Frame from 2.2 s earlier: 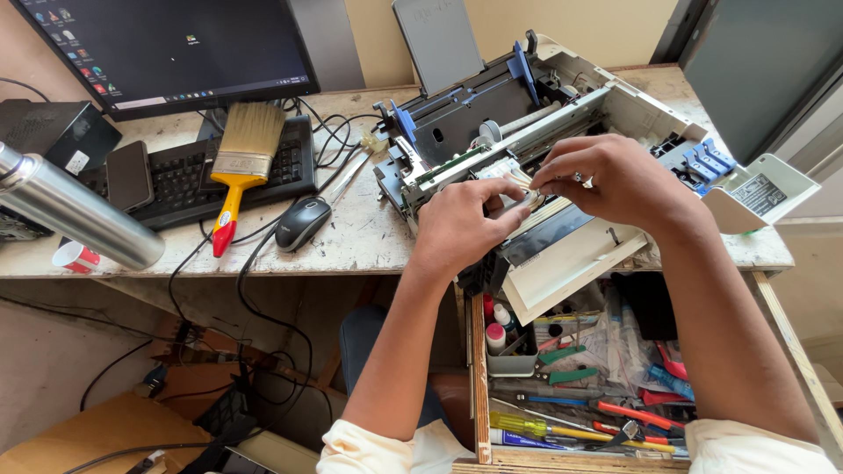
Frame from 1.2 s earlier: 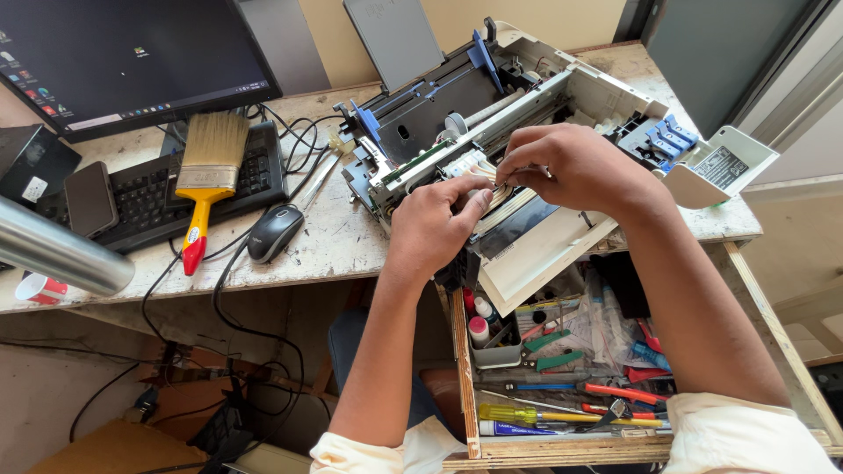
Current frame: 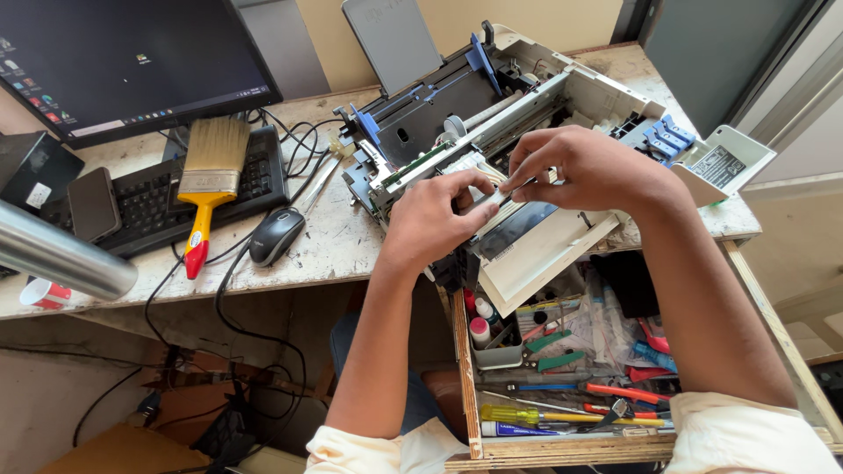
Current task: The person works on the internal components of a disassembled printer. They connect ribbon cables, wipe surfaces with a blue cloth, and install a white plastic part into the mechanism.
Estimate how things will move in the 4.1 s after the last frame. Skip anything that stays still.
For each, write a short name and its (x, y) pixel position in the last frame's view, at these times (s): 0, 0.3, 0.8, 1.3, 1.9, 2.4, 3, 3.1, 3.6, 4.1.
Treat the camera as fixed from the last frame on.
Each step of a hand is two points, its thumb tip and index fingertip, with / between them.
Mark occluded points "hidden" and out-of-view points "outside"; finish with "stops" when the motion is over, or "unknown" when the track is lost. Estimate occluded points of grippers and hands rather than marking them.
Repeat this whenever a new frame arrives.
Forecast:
left hand: (496, 210)/(487, 197) (500, 218)/(486, 197) (500, 201)/(485, 206) (496, 206)/(484, 204) (493, 205)/(481, 203) (493, 202)/(501, 194) (496, 205)/(507, 196) (495, 206)/(505, 197) (489, 203)/(486, 183) (486, 203)/(481, 181)
right hand: (520, 199)/(502, 190) (514, 199)/(508, 190) (509, 196)/(509, 189) (505, 196)/(515, 191) (514, 185)/(511, 175) (514, 186)/(516, 176) (514, 185)/(518, 173) (514, 185)/(518, 171) (509, 187)/(519, 168) (521, 184)/(527, 176)

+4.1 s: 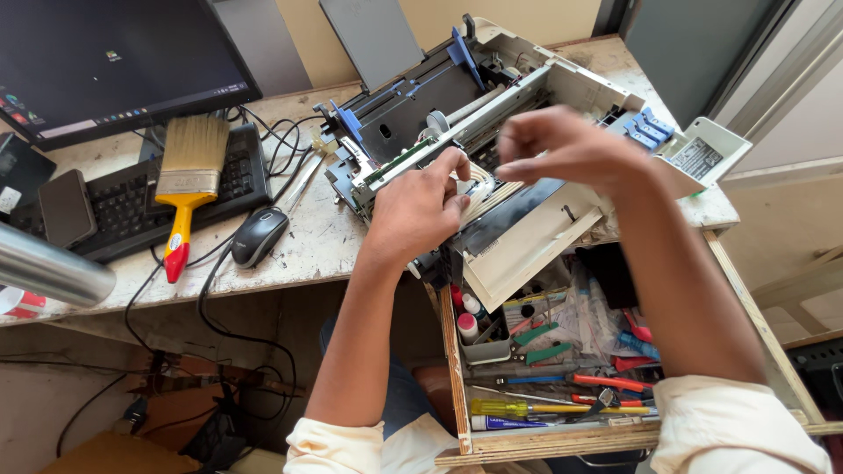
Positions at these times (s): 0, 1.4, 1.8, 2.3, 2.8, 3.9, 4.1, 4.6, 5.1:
white ribbon cable with ink tubes: (479, 192) (477, 195) (475, 197) (460, 208) stops
left hand: (467, 199)/(461, 176) (466, 200)/(457, 169) (459, 193)/(449, 174) (450, 218)/(460, 213) (450, 225)/(448, 215) (306, 177)/(300, 159) (302, 175)/(301, 160) (308, 175)/(325, 162) (313, 172)/(328, 166)
right hand: (501, 178)/(507, 170) (488, 180)/(494, 177) (490, 185)/(495, 178) (481, 216)/(475, 197) (474, 215)/(469, 192) (662, 171)/(729, 121) (697, 170)/(770, 102) (673, 188)/(733, 112) (678, 191)/(728, 122)

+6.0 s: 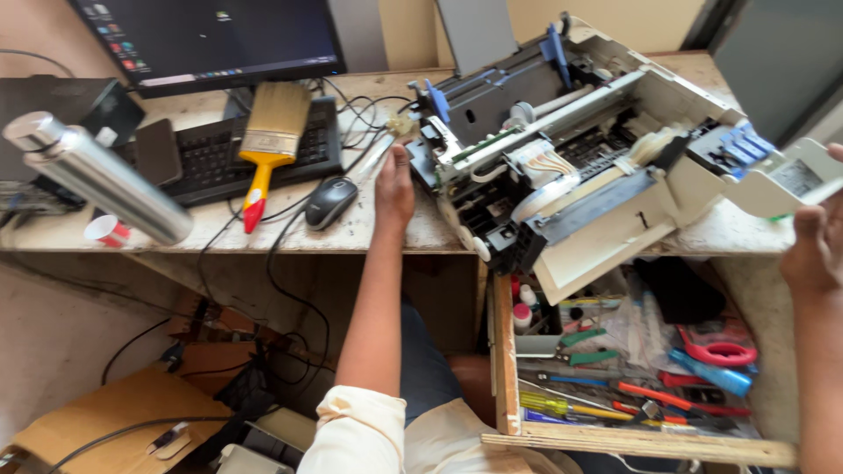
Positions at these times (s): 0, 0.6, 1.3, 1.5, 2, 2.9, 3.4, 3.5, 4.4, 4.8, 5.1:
left hand: (396, 147)/(405, 141) (397, 146)/(407, 137) (410, 172)/(397, 159) (492, 271)/(466, 239) (493, 261)/(482, 239) (494, 268)/(474, 234) (490, 266)/(477, 238) (491, 266)/(473, 236) (417, 153)/(402, 134) (408, 157)/(404, 141) (406, 155)/(402, 141)
right hand: (807, 220)/(824, 156) (810, 214)/(833, 155) (836, 216)/(839, 161) (832, 212)/outside (565, 286)/(578, 215) (525, 287)/(542, 220) (525, 285)/(541, 220) (525, 287)/(541, 222) (557, 243)/(561, 240) (550, 253)/(556, 250) (543, 259)/(549, 251)

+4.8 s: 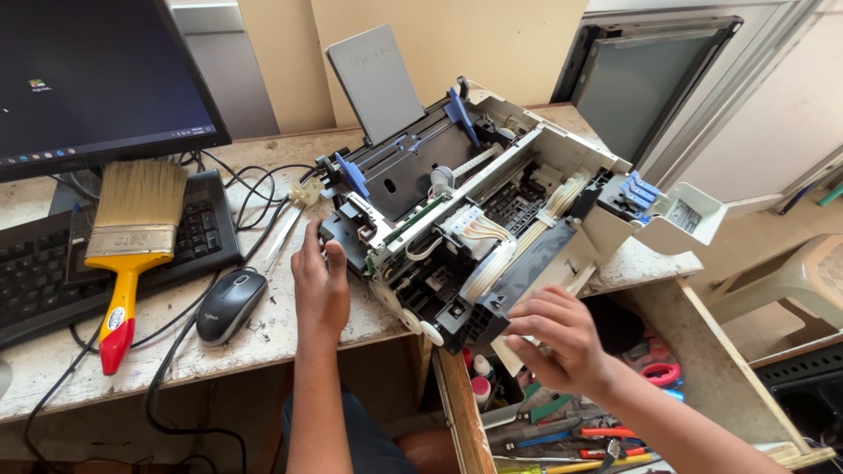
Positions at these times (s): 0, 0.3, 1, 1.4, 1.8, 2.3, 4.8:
right hand: (508, 337)/(513, 332) (502, 344)/(507, 336) (561, 347)/(555, 338) (586, 345)/(578, 337) (630, 312)/(636, 302) (540, 304)/(551, 297) (642, 313)/(593, 298)

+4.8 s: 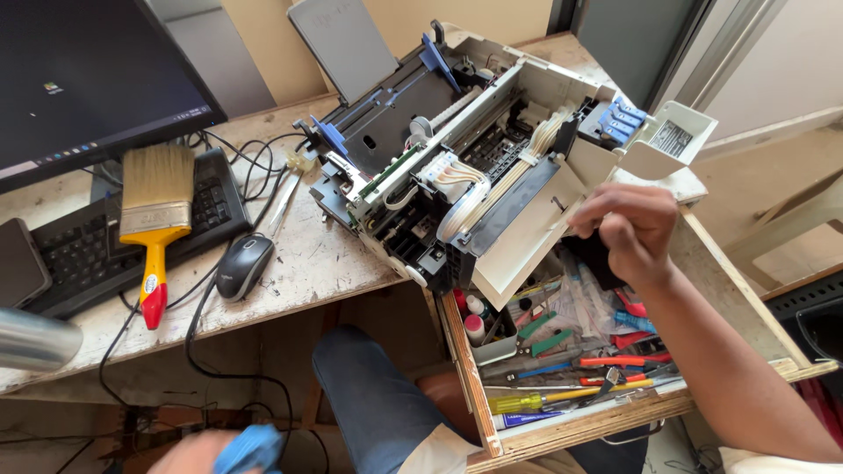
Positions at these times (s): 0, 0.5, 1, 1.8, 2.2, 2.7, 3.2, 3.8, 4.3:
blue checked cloth: hidden (515, 290) (522, 225) (547, 216) (557, 206) (545, 191) (542, 213) (511, 237) (527, 250)
white ribbon cable with ink tubes: (462, 211) (462, 211) (462, 211) (462, 211) (466, 190) (460, 195) (463, 198) (452, 218) (452, 218)
right hand: (612, 225)/(575, 223) (550, 271)/(525, 232) (519, 238)/(485, 199) (569, 183)/(578, 168) (574, 205)/(577, 207) (484, 269)/(485, 211) (486, 278)/(460, 230) (511, 258)/(489, 244) (502, 306)/(490, 270)

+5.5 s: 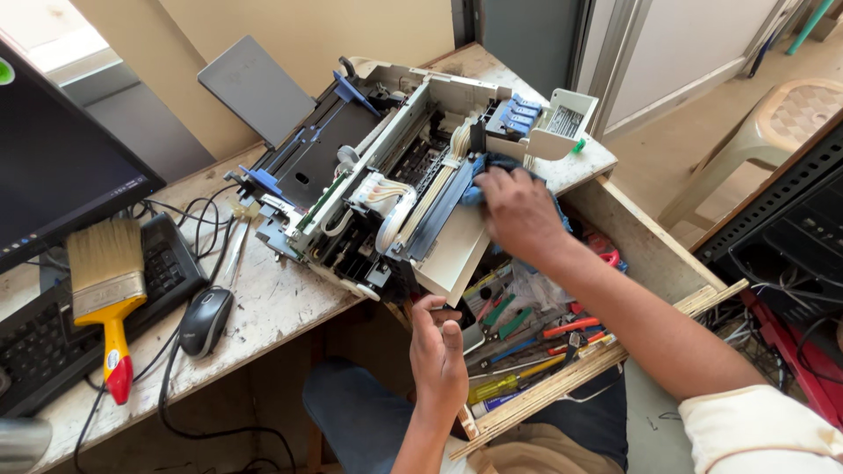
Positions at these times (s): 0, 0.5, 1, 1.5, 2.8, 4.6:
blue checked cloth: (501, 184) (510, 239) (473, 300) (525, 221) (598, 227) outside
left hand: (451, 324)/(444, 300) (446, 322)/(441, 299) (436, 330)/(435, 296) (435, 332)/(436, 298) (441, 323)/(442, 304) outside
right hand: (489, 206)/(485, 180) (513, 206)/(499, 183) (463, 297)/(438, 276) (532, 217)/(514, 202) (614, 171)/(605, 170) unknown

